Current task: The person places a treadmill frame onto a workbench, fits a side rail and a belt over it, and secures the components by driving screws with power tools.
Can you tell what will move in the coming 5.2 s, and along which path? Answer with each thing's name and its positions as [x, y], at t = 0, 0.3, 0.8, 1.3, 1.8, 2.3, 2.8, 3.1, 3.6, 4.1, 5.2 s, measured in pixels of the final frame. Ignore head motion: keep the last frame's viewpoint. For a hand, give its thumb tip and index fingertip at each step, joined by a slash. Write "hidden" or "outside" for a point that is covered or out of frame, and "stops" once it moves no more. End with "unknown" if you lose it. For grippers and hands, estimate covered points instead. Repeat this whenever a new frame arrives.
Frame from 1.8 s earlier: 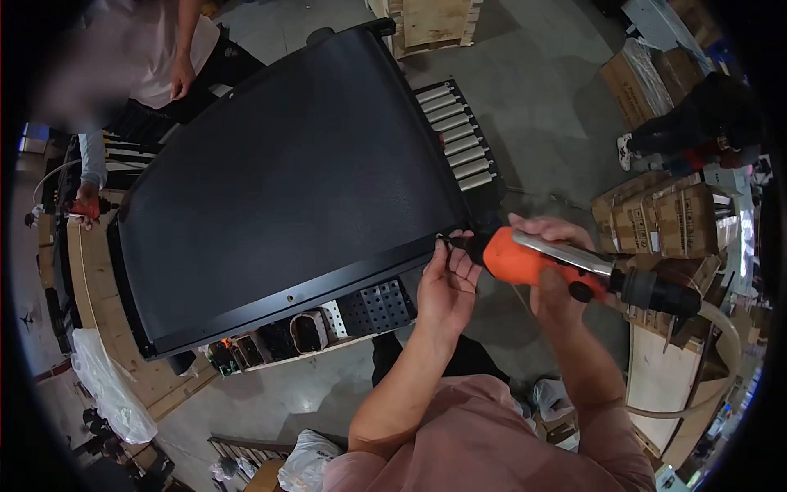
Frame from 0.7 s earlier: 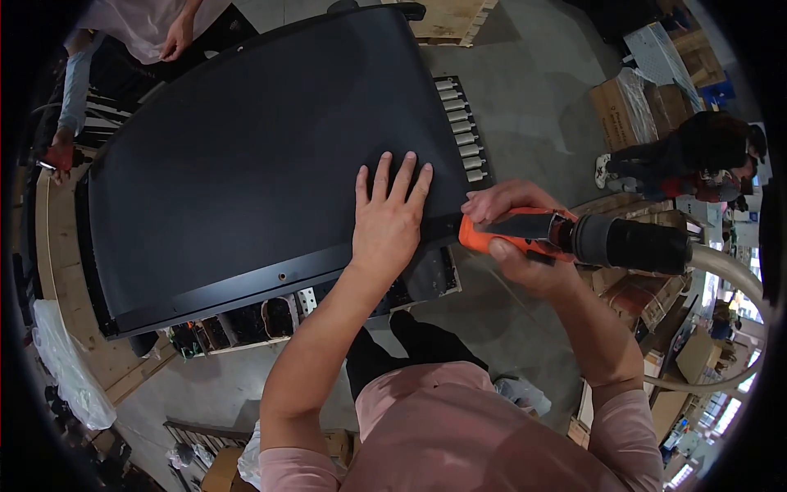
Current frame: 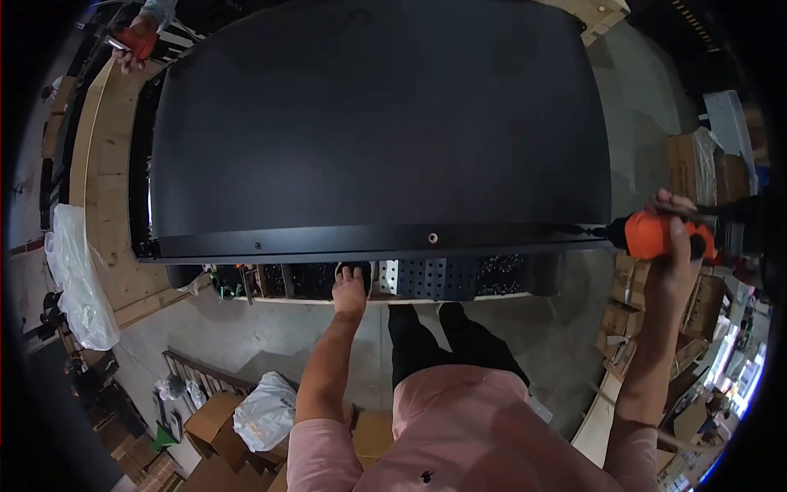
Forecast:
orange pneumatic screwdriver: [662, 236] [660, 227] [660, 327] [589, 313] [554, 297] [458, 283] [441, 290] [443, 289] [615, 355] [561, 263] hidden
perforated metal plate: [427, 278] [427, 278] [427, 278] [427, 278] [427, 278] [427, 278] [427, 278] [427, 278] [427, 278] [427, 278] [479, 302]
small screw: hidden hidden [424, 280] [427, 277] [442, 236] [434, 238] stops
left hand: [358, 279]/[357, 272] [362, 280]/[361, 277] [414, 305]/[423, 295] [409, 303]/[424, 293] [435, 244]/[457, 231] [394, 250]/[399, 239] [418, 243]/[408, 229] [426, 236]/[414, 224] [423, 247]/[416, 236] [465, 313]/[463, 315] [464, 329]/[465, 316]
right hand: [674, 235]/[672, 210] [679, 212]/[675, 193] [712, 343]/[708, 290] [646, 302]/[626, 272] [590, 323]/[591, 260] [423, 300]/[428, 248] [406, 313]/[420, 263] [440, 283]/[438, 233] [596, 366]/[612, 332] [552, 269]/[549, 258] [512, 282]/[488, 285]

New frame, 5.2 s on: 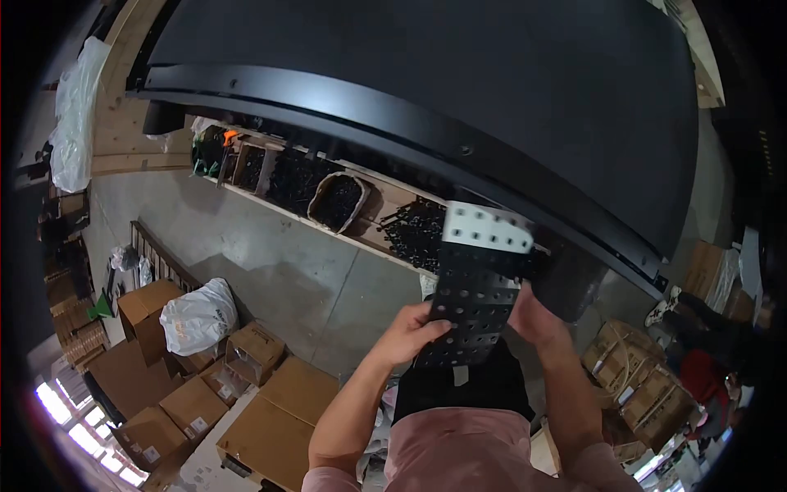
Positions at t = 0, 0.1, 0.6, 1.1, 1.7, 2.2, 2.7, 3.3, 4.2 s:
perforated metal plate: [475, 288] [482, 269] [468, 245] [474, 248] [511, 270] stops
steel roller: hidden hidden hidden hidden hidden [610, 214] [603, 273] [615, 357] [657, 266]
black treadmill belt: [492, 68] [492, 68] [492, 68] [492, 68] [492, 68] [492, 68] [492, 68] outside outside
long black bolts: hidden hidden hidden hidden [391, 265] [617, 344] hidden hidden hidden
left hand: [439, 314]/[447, 300] [453, 310]/[464, 300] [425, 249]/[422, 242] [387, 222]/[386, 216] [399, 270]/[400, 265] [626, 343]/[614, 358] [677, 274]/[672, 268] [707, 225]/[730, 208] [654, 308]/[646, 270]
right hand: [525, 282]/[493, 272] [526, 295]/[501, 278] [494, 266]/[495, 249] [501, 249]/[506, 241] [527, 378]/[524, 359] [615, 235]/[617, 218] [625, 312]/[626, 299] [617, 444]/[622, 430] [684, 102]/[684, 114]

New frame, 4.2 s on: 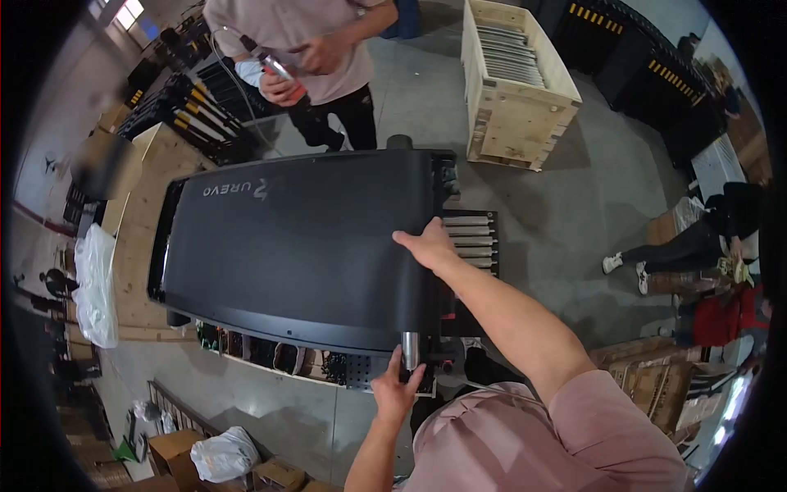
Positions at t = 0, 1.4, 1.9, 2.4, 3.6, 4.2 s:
blue cordless drill: [453, 279] [453, 279] [453, 279] [453, 279] [526, 249] [557, 219]
black treadmill belt: [305, 244] [316, 249] [324, 241] stops
long black bolts: hidden hidden hidden hidden [490, 279] [490, 189]
left hand: [426, 367]/[401, 350] [446, 336]/[440, 341] [449, 340]/[443, 346] [442, 339]/[436, 341] [481, 269]/[488, 266] [468, 168]/[479, 163]
right hand: [403, 235]/[436, 223] [429, 232]/[445, 228] [437, 225]/[451, 228] [441, 218]/[449, 223] [523, 263]/[522, 258] [554, 233]/[543, 226]

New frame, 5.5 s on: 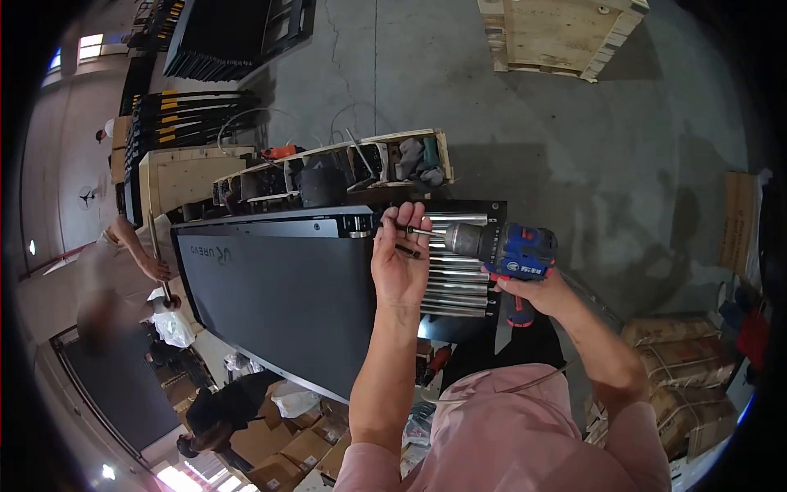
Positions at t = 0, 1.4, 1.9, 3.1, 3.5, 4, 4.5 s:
blue cordless drill: [519, 258] [509, 247] stops
black treadmill belt: [289, 301] [280, 287] [278, 282] [282, 285] [282, 285] [271, 280] [275, 277]
long black bolts: [406, 244] hidden hidden [393, 247] [388, 264] [381, 286] [375, 306]
left hand: [383, 221]/[396, 209] [393, 293]/[382, 293] [390, 297]/[376, 295] [375, 224]/[395, 216] [399, 262]/[405, 255] [389, 289]/[373, 284] [389, 287]/[373, 284]
right hand: [501, 283]/[495, 262] [493, 277]/[489, 251] [487, 276]/[484, 257] [486, 276]/[481, 252] stops

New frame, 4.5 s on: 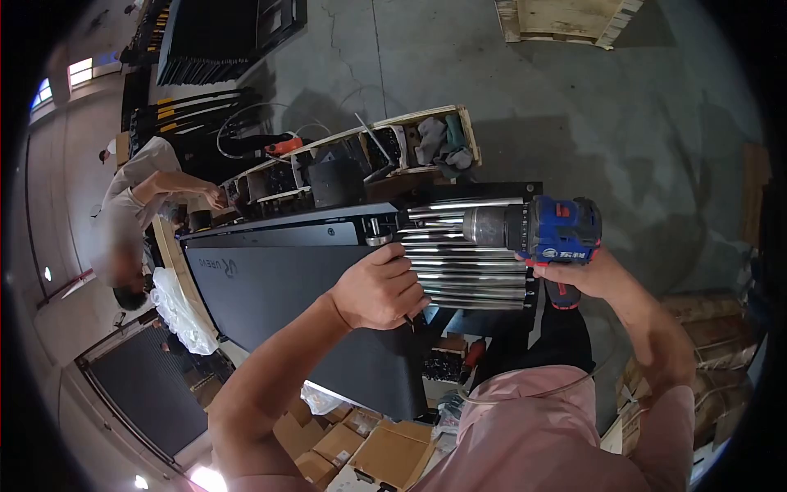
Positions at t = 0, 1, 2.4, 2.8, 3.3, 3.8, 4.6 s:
blue cordless drill: [557, 236] [551, 228] [541, 220] [544, 223] [589, 341] [484, 481] [522, 451]
black treadmill belt: [289, 295] [294, 293] [296, 292] [297, 296] [314, 300] stops
long black bolts: [409, 321] hidden hidden hidden [363, 359] [388, 459] [453, 437]
left hand: [425, 297]/[405, 296] [422, 294]/[404, 293] [421, 298]/[402, 295] [421, 299]/[400, 296] [383, 347]/[394, 359] [383, 454]/[394, 458] [449, 434]/[461, 435]
right hand: [542, 273]/[533, 245] [535, 263]/[524, 239] [527, 257]/[518, 228] [525, 253]/[516, 226] [560, 366]/[557, 330] [470, 491]/[471, 471] [508, 463]/[510, 449]

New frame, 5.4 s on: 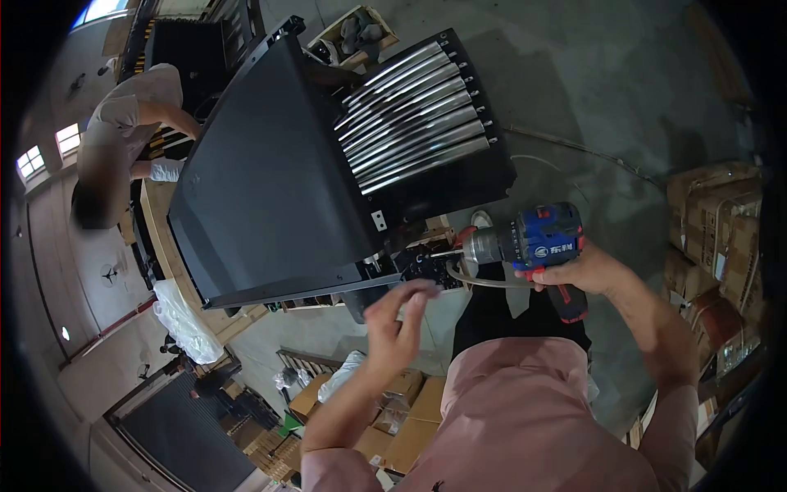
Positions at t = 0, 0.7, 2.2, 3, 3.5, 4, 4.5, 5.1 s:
blue cordless drill: [541, 244] [523, 247] [523, 233] [453, 108] hidden hidden hidden hidden
black treadmill belt: [268, 191] [269, 174] [275, 181] [274, 182] [263, 188] [242, 205] [250, 188] [254, 182]
left hand: [420, 283]/[429, 268] [385, 234]/[374, 236] [370, 219]/[355, 219] [376, 213]/[362, 211] [369, 219]/[360, 215] [315, 235]/[301, 207] [223, 274]/[213, 267] [224, 274]/[217, 266]
right hand: [538, 278]/[524, 256] [527, 287]/[518, 243] [514, 274]/[504, 255] [450, 135]/[458, 135] [316, 184]/[321, 177] [381, 164]/[387, 163] [330, 182]/[363, 172] [320, 194]/[365, 179]

